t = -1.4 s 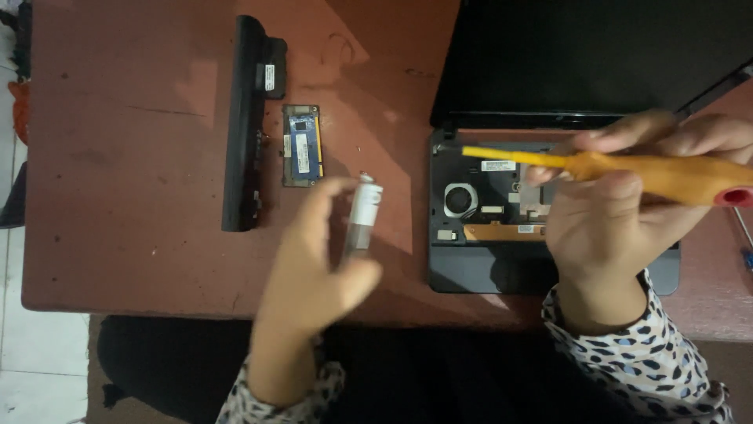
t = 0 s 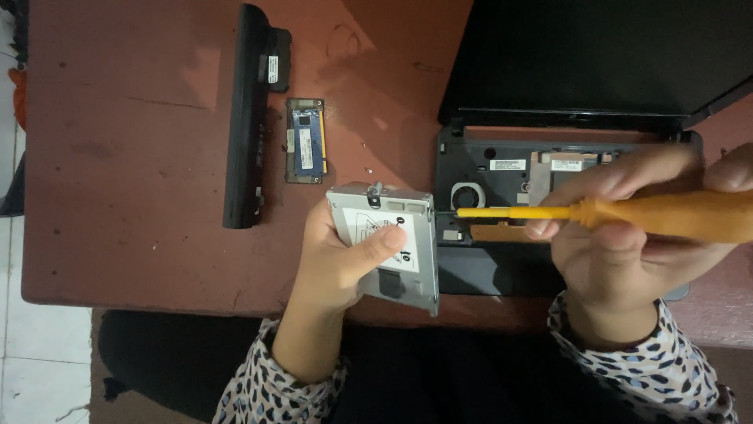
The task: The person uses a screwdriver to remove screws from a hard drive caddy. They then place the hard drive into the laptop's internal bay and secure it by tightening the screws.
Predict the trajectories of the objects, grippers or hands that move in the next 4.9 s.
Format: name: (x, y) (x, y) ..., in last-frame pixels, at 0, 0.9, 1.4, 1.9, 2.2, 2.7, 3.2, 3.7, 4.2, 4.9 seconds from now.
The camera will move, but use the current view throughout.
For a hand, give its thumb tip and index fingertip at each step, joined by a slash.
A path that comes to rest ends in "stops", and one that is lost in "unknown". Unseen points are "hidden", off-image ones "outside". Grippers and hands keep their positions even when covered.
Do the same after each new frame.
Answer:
yellow screwdriver with red cap: (624, 216) (590, 169) (577, 152) (594, 170) (589, 168) (581, 173) (589, 149) (589, 175) (602, 178) (597, 149)
hard drive in metal caddy: (386, 245) (377, 233) (368, 227) (381, 231) (375, 229) (375, 228) (378, 228) (381, 231) (398, 245) (389, 234)
left hand: (401, 233)/(395, 213) (395, 222)/(381, 235) (387, 218)/(379, 216) (402, 225)/(390, 202) (395, 220)/(387, 205) (394, 216)/(387, 207) (396, 216)/(379, 226) (397, 219)/(383, 221) (420, 242)/(408, 219) (407, 225)/(386, 226)
right hand: (621, 228)/(693, 178) (579, 159)/(617, 150) (569, 167)/(619, 98) (574, 163)/(619, 127) (590, 180)/(620, 105) (559, 164)/(612, 134) (573, 165)/(623, 109) (563, 170)/(619, 139) (607, 152)/(616, 136) (595, 164)/(616, 102)

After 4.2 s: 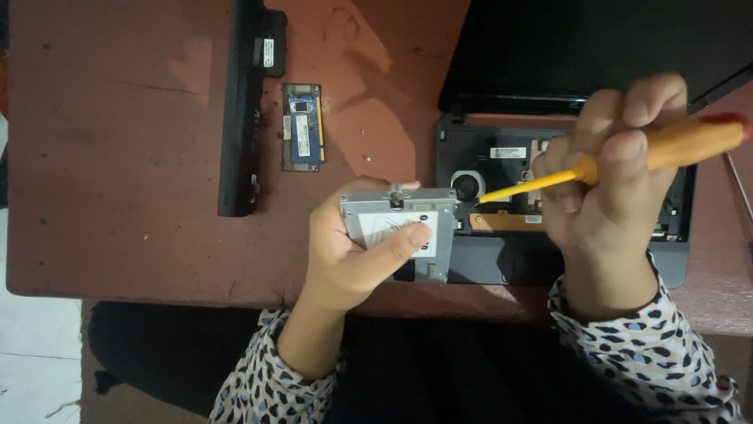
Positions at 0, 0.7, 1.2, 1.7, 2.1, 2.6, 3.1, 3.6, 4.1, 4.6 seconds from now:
yellow screwdriver with red cap: (612, 165) (605, 136) (595, 157) (594, 138) (592, 153) (591, 136) (578, 143) (564, 137) (563, 129) (559, 131)
hard drive in metal caddy: (400, 234) (391, 225) (386, 223) (383, 219) (383, 218) (390, 215) (382, 219) (347, 215) (369, 231) (370, 228)
left hand: (423, 231)/(410, 208) (410, 214)/(388, 215) (405, 213)/(389, 201) (402, 205)/(385, 213) (398, 207)/(387, 189) (405, 207)/(389, 188) (397, 206)/(388, 204) (369, 207)/(346, 183) (386, 225)/(351, 216) (361, 161)/(370, 148)
right hand: (620, 137)/(627, 122) (603, 152)/(627, 87) (578, 158)/(623, 116) (586, 145)/(651, 82) (576, 151)/(629, 117) (603, 144)/(634, 99) (573, 142)/(624, 102) (578, 126)/(607, 100) (589, 111)/(602, 104) (586, 113)/(600, 106)

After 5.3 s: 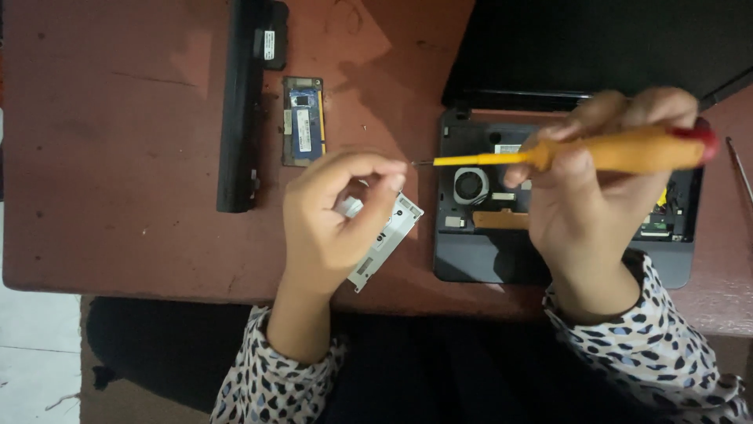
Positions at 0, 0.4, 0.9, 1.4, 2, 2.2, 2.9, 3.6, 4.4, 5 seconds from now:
yellow screwdriver with red cap: (571, 155) (588, 194) (589, 194) (574, 185) (605, 162) (628, 137) (589, 196) (573, 198) (557, 163) (542, 149)
hard drive in metal caddy: (372, 230) (372, 230) (372, 230) (372, 230) (375, 229) (343, 231) (330, 168) (322, 170) (296, 160) (303, 159)
left hand: (394, 176)/(404, 172) (411, 195)/(399, 189) (417, 205)/(385, 198) (423, 205)/(394, 164) (404, 268)/(350, 197) (361, 261)/(350, 178) (370, 212)/(305, 116) (379, 208)/(271, 111) (356, 194)/(237, 114) (360, 193)/(255, 117)
right hand: (569, 146)/(636, 117) (589, 200)/(669, 150) (591, 206)/(682, 144) (561, 199)/(637, 150) (639, 160)/(667, 125) (671, 136)/(691, 99) (629, 202)/(641, 142) (563, 205)/(605, 143) (548, 170)/(581, 131) (552, 167)/(600, 103)

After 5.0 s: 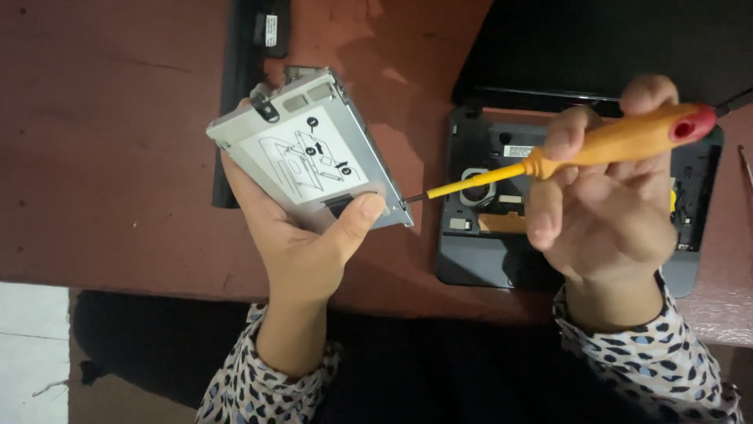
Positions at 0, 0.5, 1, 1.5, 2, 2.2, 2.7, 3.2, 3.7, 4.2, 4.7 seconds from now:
yellow screwdriver with red cap: (565, 154) (580, 168) (582, 167) (579, 181) (574, 178) (582, 189) (581, 159) (575, 168) (577, 161) (574, 178) (574, 158)
hard drive in metal caddy: (312, 157) (328, 157) (312, 149) (331, 166) (308, 154) (317, 158) (329, 164) stops
left hand: (372, 195)/(261, 110) (387, 198)/(287, 118) (369, 189)/(255, 110) (388, 199)/(293, 112) (366, 183)/(282, 106) (376, 192)/(295, 110) (387, 198)/(300, 113) (388, 202)/(301, 117) (389, 199)/(293, 113) (389, 200)/(298, 120) (387, 195)/(292, 110)
right hand: (574, 173)/(632, 108) (570, 160)/(637, 125) (572, 176)/(627, 118) (582, 173)/(626, 157) (574, 188)/(620, 152) (584, 196)/(627, 158) (584, 158)/(655, 101) (576, 166)/(629, 127) (614, 159)/(637, 100) (572, 165)/(617, 128) (601, 174)/(630, 116)

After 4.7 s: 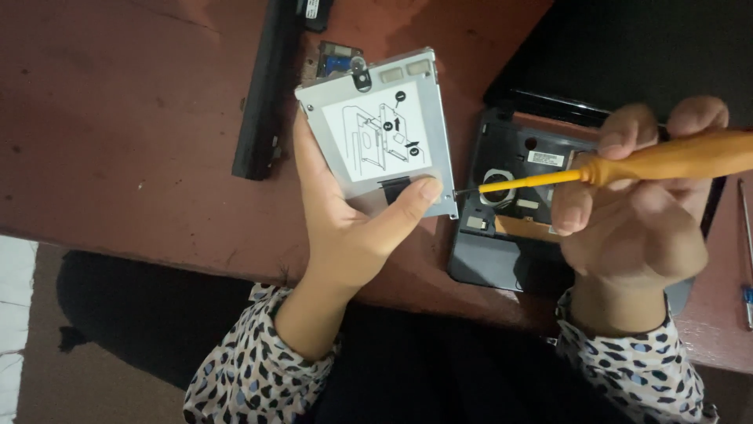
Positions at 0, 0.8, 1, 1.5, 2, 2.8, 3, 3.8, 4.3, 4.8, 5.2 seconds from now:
yellow screwdriver with red cap: (612, 170) (614, 168) (615, 159) (611, 173) (615, 163) (616, 168) (619, 166) (614, 169) (614, 168) (623, 165) (660, 159)
hard drive in metal caddy: (379, 139) (388, 144) (378, 135) (385, 140) (384, 135) (402, 145) (390, 139) (387, 141) (382, 133) (381, 141) (405, 130)
left hand: (429, 184)/(342, 86) (436, 190)/(356, 94) (429, 179)/(342, 84) (433, 182)/(353, 91) (435, 177)/(356, 85) (449, 189)/(379, 99) (440, 185)/(365, 89) (439, 188)/(359, 99) (433, 180)/(351, 89) (432, 184)/(352, 97) (445, 170)/(369, 67)
right hand: (636, 188)/(675, 135) (639, 160)/(663, 117) (639, 173)/(674, 113) (609, 162)/(651, 133) (656, 167)/(669, 120) (620, 157)/(675, 126) (681, 169)/(684, 122) (628, 156)/(691, 120) (632, 176)/(672, 128) (631, 170)/(661, 131) (674, 154)/(692, 135)

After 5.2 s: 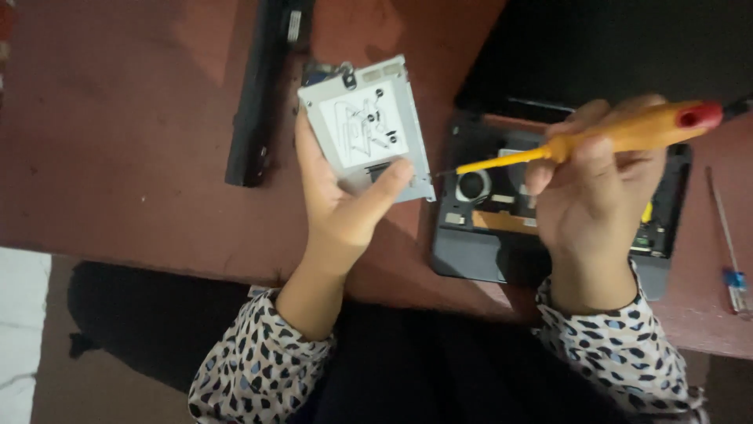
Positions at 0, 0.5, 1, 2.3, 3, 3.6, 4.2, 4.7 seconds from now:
yellow screwdriver with red cap: (582, 144) outside outside outside outside outside outside (750, 297)
hard drive in metal caddy: (367, 132) (405, 177) (603, 192) (600, 192) (619, 196) (621, 192) (615, 192) (614, 192)
left hand: (404, 164)/(334, 82) (405, 186)/(369, 161) (591, 192)/(555, 137) (595, 240)/(581, 150) (599, 235)/(609, 158) (595, 250)/(603, 150) (563, 199)/(563, 185) (560, 186)/(562, 184)
right hand: (590, 138)/(608, 122) outside outside outside outside outside outside (742, 317)/outside

